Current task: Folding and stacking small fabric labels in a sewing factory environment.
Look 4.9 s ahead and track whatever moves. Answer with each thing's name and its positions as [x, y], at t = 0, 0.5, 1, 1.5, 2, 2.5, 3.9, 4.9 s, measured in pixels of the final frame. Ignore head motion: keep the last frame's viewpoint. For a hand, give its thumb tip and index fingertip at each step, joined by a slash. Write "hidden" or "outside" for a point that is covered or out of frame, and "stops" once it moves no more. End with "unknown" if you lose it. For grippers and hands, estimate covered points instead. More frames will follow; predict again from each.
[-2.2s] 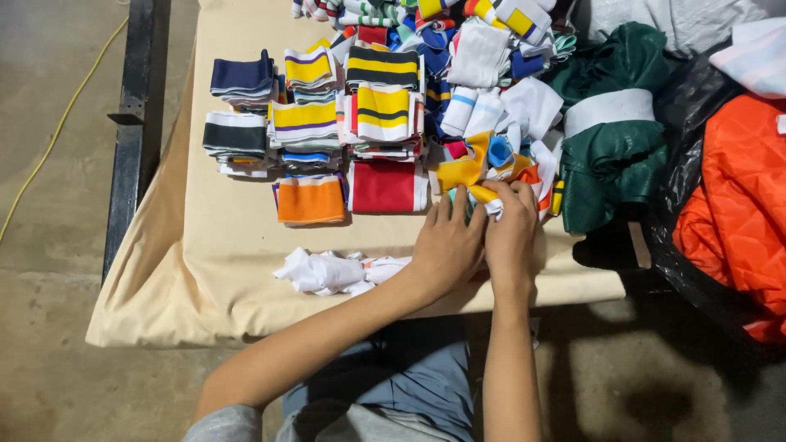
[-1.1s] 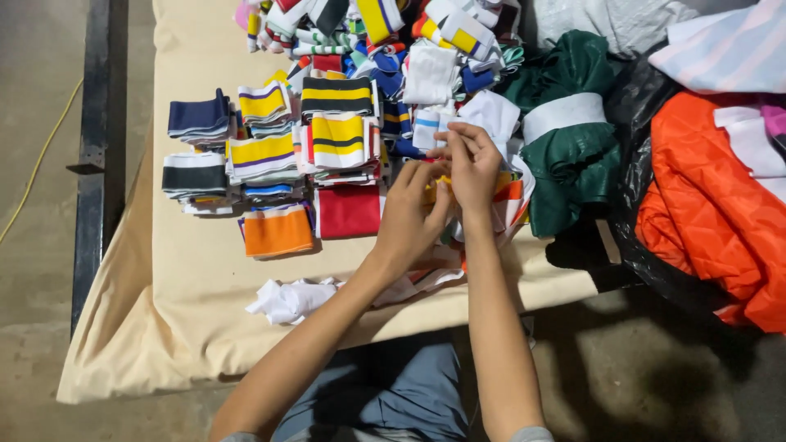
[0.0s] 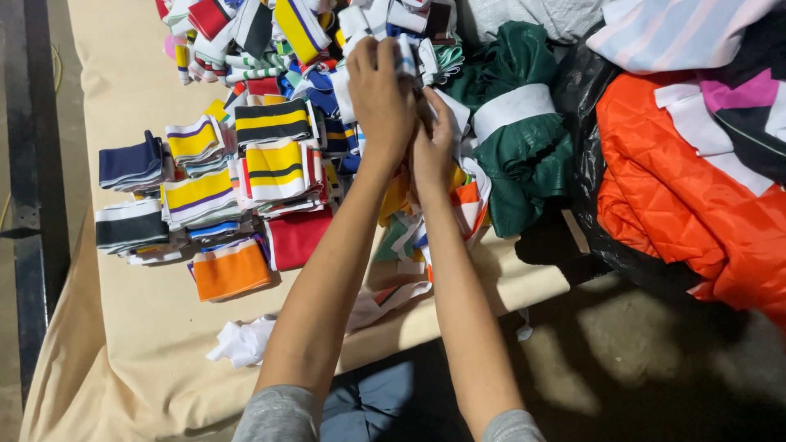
white fabric label with yellow and purple stripes: [391, 52] [379, 90] [357, 185] [237, 228] [233, 225] [254, 223] [278, 242] [298, 213]
left hand: [400, 76]/[395, 44] [396, 83]/[382, 69] [350, 182]/[343, 160] [233, 217]/[232, 211] [202, 224]/[210, 213] [268, 239]/[220, 193] [287, 255]/[291, 265] [281, 252]/[283, 269]
right hand: [414, 114]/[426, 89] [414, 105]/[424, 84] [379, 121]/[364, 136] [283, 269]/[285, 210] [273, 223]/[278, 222] [299, 198]/[299, 210] [245, 268]/[240, 249] [297, 196]/[294, 215]

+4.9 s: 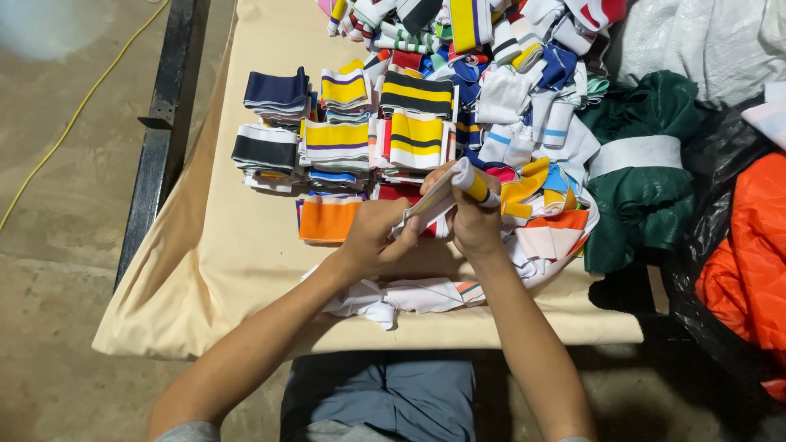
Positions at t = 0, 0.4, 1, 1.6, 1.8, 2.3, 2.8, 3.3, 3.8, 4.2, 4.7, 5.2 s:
white fabric label with yellow and purple stripes: [464, 187] [466, 182] [465, 194] [455, 196] [459, 188] [473, 180] [452, 186] [483, 189] [482, 196] [436, 198] [460, 201] [419, 238]
left hand: [419, 218]/[408, 234] [412, 219]/[404, 233] [421, 223]/[403, 237] [398, 211]/[390, 226] [367, 200]/[371, 214] [350, 177]/[373, 191] [349, 163]/[366, 182] [434, 204]/[430, 162] [418, 205]/[413, 226] [403, 187]/[420, 198] [429, 196]/[433, 165] [431, 209]/[432, 159]
right hand: [453, 171]/[437, 188] [433, 189]/[435, 187] [535, 152]/[508, 156] [559, 147]/[537, 163] [586, 150]/[554, 153] [619, 161]/[596, 124] [646, 141]/[600, 139] [482, 162]/[480, 133] [517, 179]/[527, 153] [495, 203]/[518, 168] [529, 201]/[534, 195] [457, 218]/[435, 215]

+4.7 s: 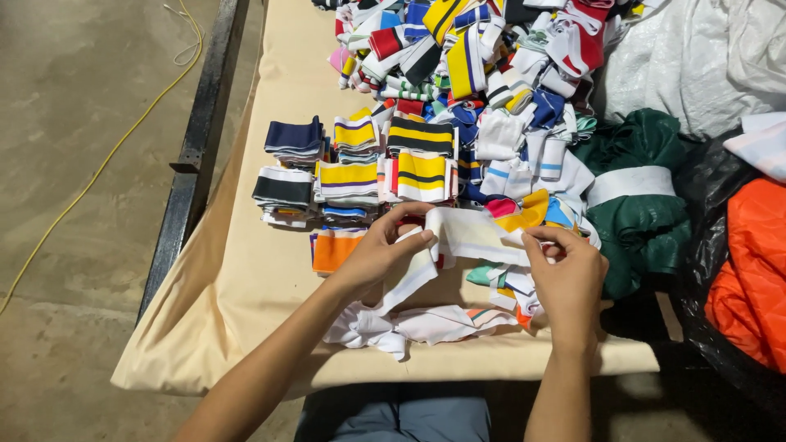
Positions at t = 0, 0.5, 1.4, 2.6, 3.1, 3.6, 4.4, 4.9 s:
white fabric label with yellow and purple stripes: [461, 237] [423, 271] [435, 253] [446, 259] [440, 252] [439, 249] [405, 252] [425, 233]
left hand: [431, 232]/[434, 205] [433, 244]/[433, 199] [427, 254]/[409, 186] [439, 258]/[442, 210] [445, 268]/[449, 222] [436, 250]/[436, 212] [358, 206]/[376, 207] [325, 188]/[338, 181]
right hand: [525, 235]/[529, 230] [458, 252]/[437, 249] [478, 258]/[474, 250] [455, 267]/[478, 246] [449, 256]/[454, 248] [452, 254]/[461, 243] [424, 276]/[438, 274] [496, 272]/[497, 261]

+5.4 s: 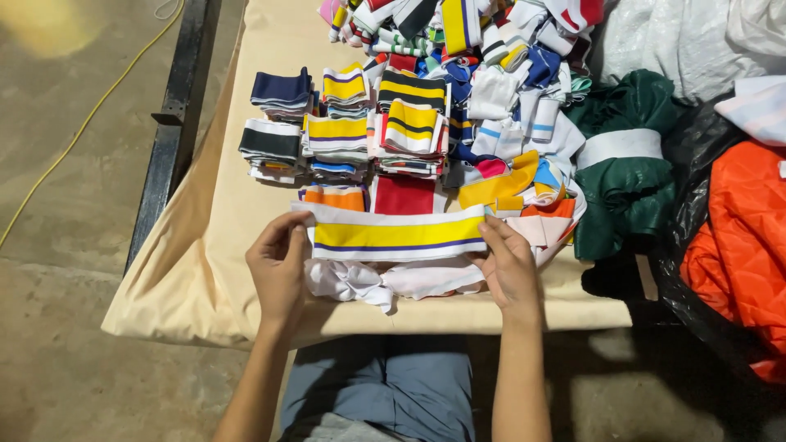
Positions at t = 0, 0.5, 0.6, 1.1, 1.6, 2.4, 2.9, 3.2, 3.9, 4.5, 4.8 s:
white fabric label with yellow and purple stripes: [395, 235] [391, 236] [393, 236] [383, 246] [380, 241] [400, 256] [392, 246] [391, 248] [390, 244] [390, 260] [379, 252]
left hand: [303, 227]/[306, 211] [286, 240]/[285, 221] [292, 239]/[291, 220] [367, 256]/[357, 224] [368, 253]/[356, 221] [376, 237]/[366, 217] [344, 238]/[334, 228] [346, 242]/[336, 235] [389, 257]/[375, 228] [377, 252]/[368, 214] [366, 244]/[351, 217]
right hand: [482, 226]/[476, 214] [487, 221]/[485, 219] [491, 222]/[492, 218] [390, 244]/[401, 229] [379, 247]/[389, 227] [416, 256]/[404, 241] [424, 241]/[436, 230] [431, 237]/[434, 237] [392, 242]/[392, 240] [410, 257]/[403, 260] [399, 245]/[397, 243]

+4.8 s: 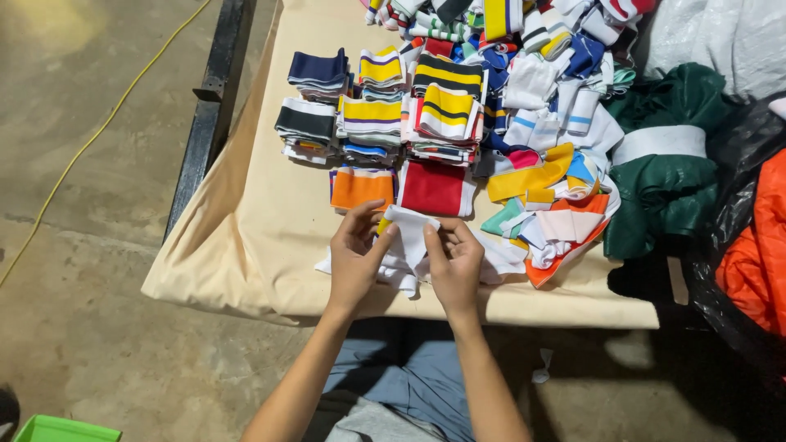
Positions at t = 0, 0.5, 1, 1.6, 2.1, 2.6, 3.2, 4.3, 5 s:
white fabric label with yellow and purple stripes: [407, 236] [358, 181] [358, 182] [361, 179] stops
navy fabric label with yellow stripe: [495, 117] [495, 117] [495, 117] [495, 117] [495, 117] [495, 117] [503, 110] [380, 196] [378, 200]
left hand: [396, 226]/[382, 199] [352, 185]/[334, 168] [348, 189]/[332, 178] [344, 188]/[335, 177] [346, 187]/[336, 192] [349, 185]/[336, 198] [355, 187]/[352, 194] [362, 220]/[388, 202] [363, 210]/[380, 193]
right hand: [428, 229]/[425, 228] [373, 172]/[379, 161] [373, 187]/[377, 184] [371, 194]/[375, 192] [371, 202]/[379, 192] [481, 162]/[479, 165] [511, 115]/[516, 120] [369, 214]/[389, 208] [378, 209]/[379, 214]

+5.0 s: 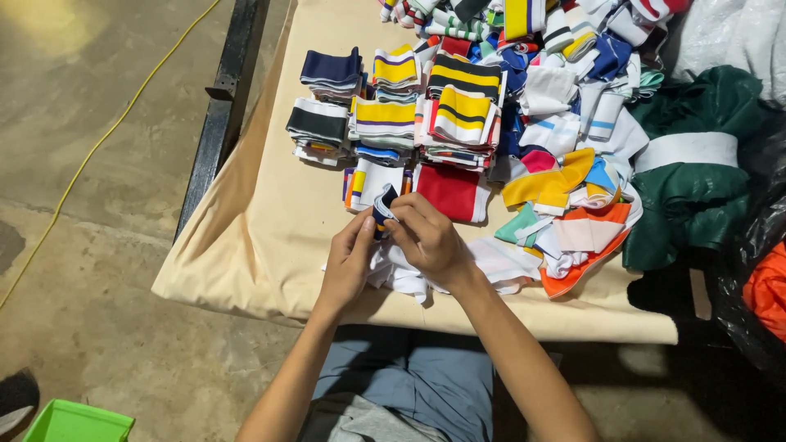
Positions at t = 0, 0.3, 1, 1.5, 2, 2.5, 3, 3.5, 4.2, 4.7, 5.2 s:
navy fabric label with yellow stripe: [383, 209] [376, 211] [371, 211] [376, 220] [371, 215] [389, 59] [390, 60] [386, 59] [391, 65] [394, 60] [384, 59]
left hand: [368, 218]/[386, 201] [370, 225]/[385, 234] [356, 207]/[381, 214] [370, 223]/[386, 217] [368, 215]/[368, 204] [380, 55]/[369, 39] [379, 57]/[370, 61] [380, 69]/[373, 66] [388, 92]/[380, 69] [387, 74]/[383, 45] [385, 74]/[379, 49]
right hand: [383, 219]/[384, 223] [389, 213]/[385, 223] [427, 193]/[418, 196] [396, 210]/[392, 202] [385, 206]/[389, 203] [395, 45]/[404, 38] [394, 37]/[402, 32] [397, 80]/[402, 80] [388, 88]/[393, 79] [388, 89]/[394, 47] [410, 84]/[402, 72]

